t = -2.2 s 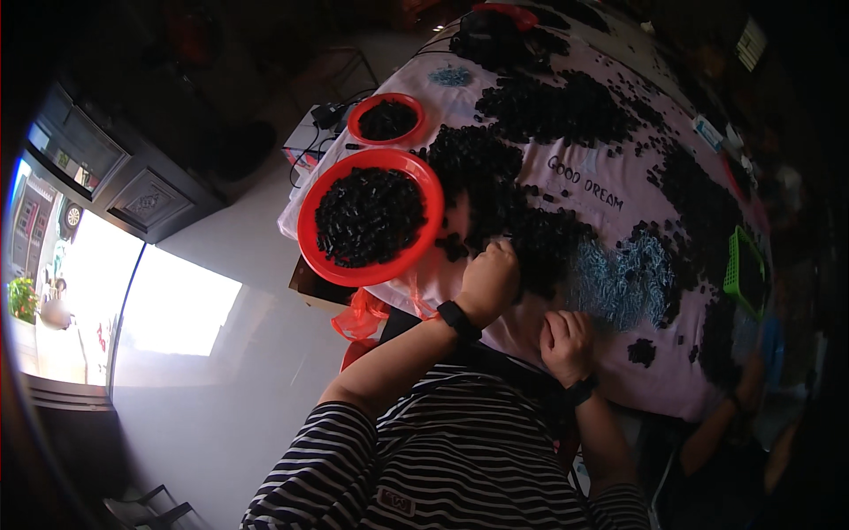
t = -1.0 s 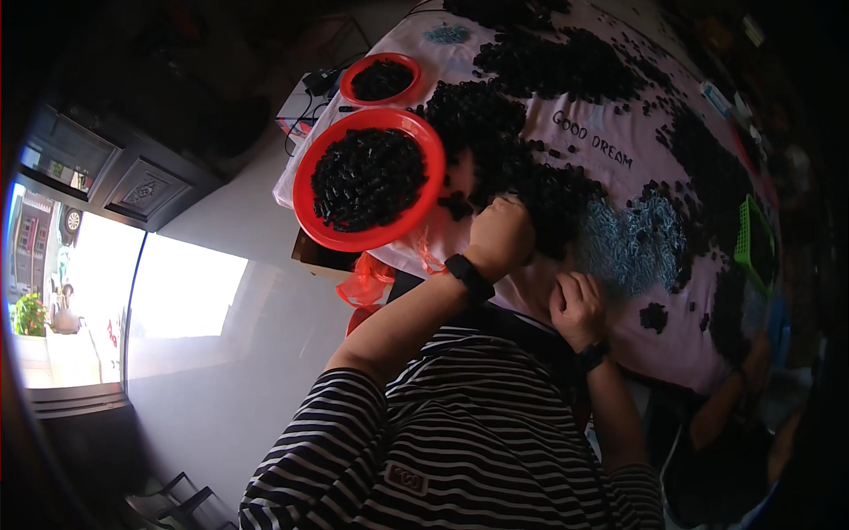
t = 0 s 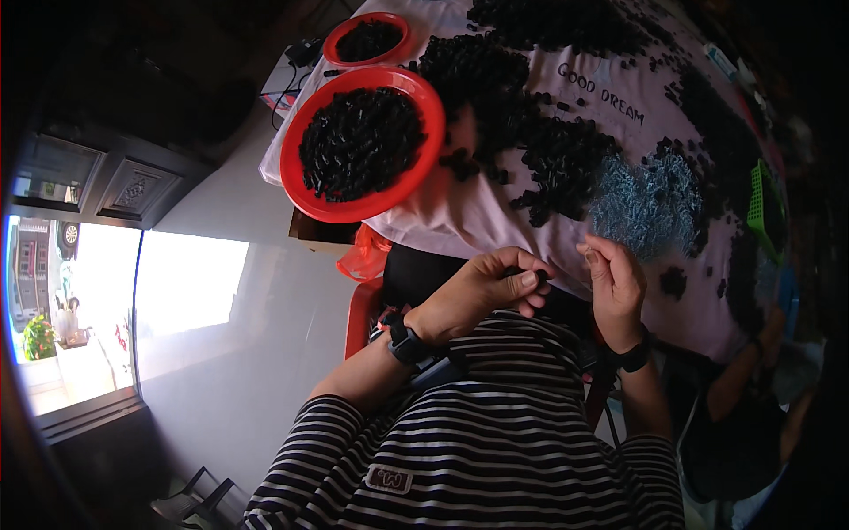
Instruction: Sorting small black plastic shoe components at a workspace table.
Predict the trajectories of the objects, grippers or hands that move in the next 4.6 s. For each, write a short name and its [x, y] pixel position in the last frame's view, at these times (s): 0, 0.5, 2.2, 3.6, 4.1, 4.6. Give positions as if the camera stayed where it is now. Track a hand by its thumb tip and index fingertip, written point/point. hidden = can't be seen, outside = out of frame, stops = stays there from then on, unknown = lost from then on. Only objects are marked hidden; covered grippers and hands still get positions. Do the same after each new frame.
small metal pin: [585, 244] [554, 275] [562, 230] hidden hidden hidden
right hand: [588, 254]/[587, 239] [557, 276]/[557, 261] [566, 235]/[563, 216] [544, 277]/[542, 256] [535, 295]/[537, 260] [536, 291]/[549, 266]

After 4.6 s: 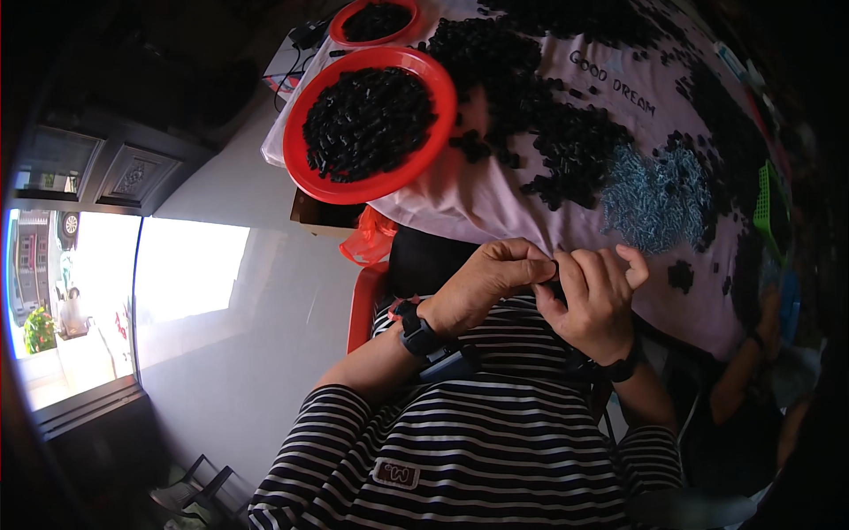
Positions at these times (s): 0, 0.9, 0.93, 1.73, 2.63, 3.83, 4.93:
left hand: [548, 265]/[553, 270] [557, 279]/[551, 295] [555, 275]/[551, 290] [544, 245]/[562, 252] [526, 228]/[551, 265] [531, 180]/[534, 174] [534, 182]/[546, 167]
right hand: [547, 279]/[562, 254] [545, 300]/[563, 292] [552, 292]/[567, 276] [606, 188]/[610, 184] [610, 206]/[613, 203] [611, 216]/[612, 201] [621, 226]/[624, 216]

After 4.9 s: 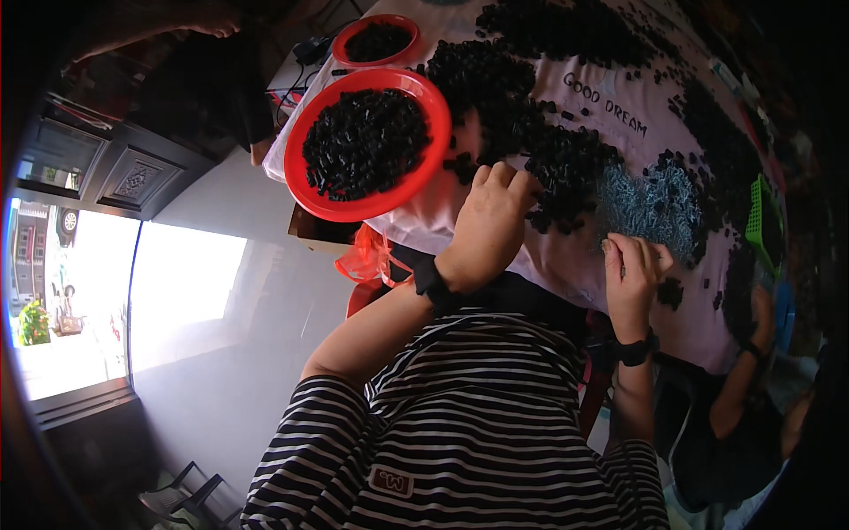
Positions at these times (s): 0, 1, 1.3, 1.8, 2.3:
left hand: [524, 203]/[536, 188] [545, 280]/[556, 272] [541, 277]/[554, 265] [544, 279]/[549, 270] [543, 277]/[546, 268]
right hand: [609, 244]/[612, 235] [573, 273]/[573, 265] [579, 268]/[579, 258] [565, 276]/[565, 267] [559, 282]/[551, 264]

